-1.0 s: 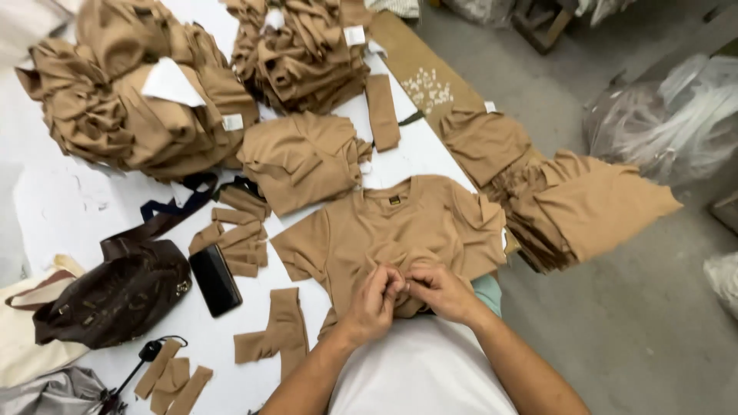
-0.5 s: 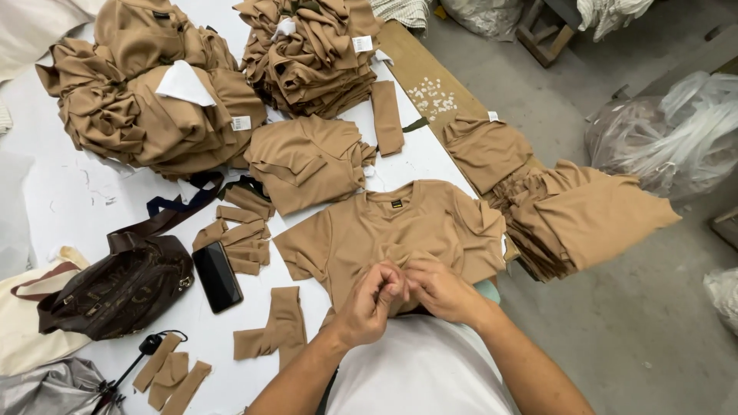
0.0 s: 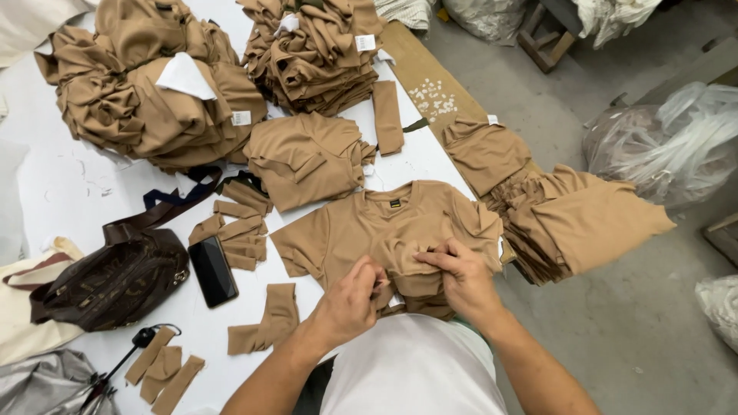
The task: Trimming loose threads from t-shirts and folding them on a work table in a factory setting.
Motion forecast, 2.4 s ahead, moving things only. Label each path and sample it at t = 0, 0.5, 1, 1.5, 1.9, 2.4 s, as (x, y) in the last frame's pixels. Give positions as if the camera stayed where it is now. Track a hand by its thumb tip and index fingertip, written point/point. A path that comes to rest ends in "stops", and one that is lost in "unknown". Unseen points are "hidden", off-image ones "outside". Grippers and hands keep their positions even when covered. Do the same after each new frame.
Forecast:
left hand: (372, 284)/(375, 286) (360, 292)/(368, 285) (400, 286)/(399, 275) (379, 297)/(379, 284) (352, 238)/(365, 239) (289, 226)/(302, 225)
right hand: (446, 259)/(415, 254) (468, 248)/(448, 250) (403, 282)/(406, 284) (428, 275)/(438, 285) (398, 276)/(404, 288) (438, 268)/(439, 277)

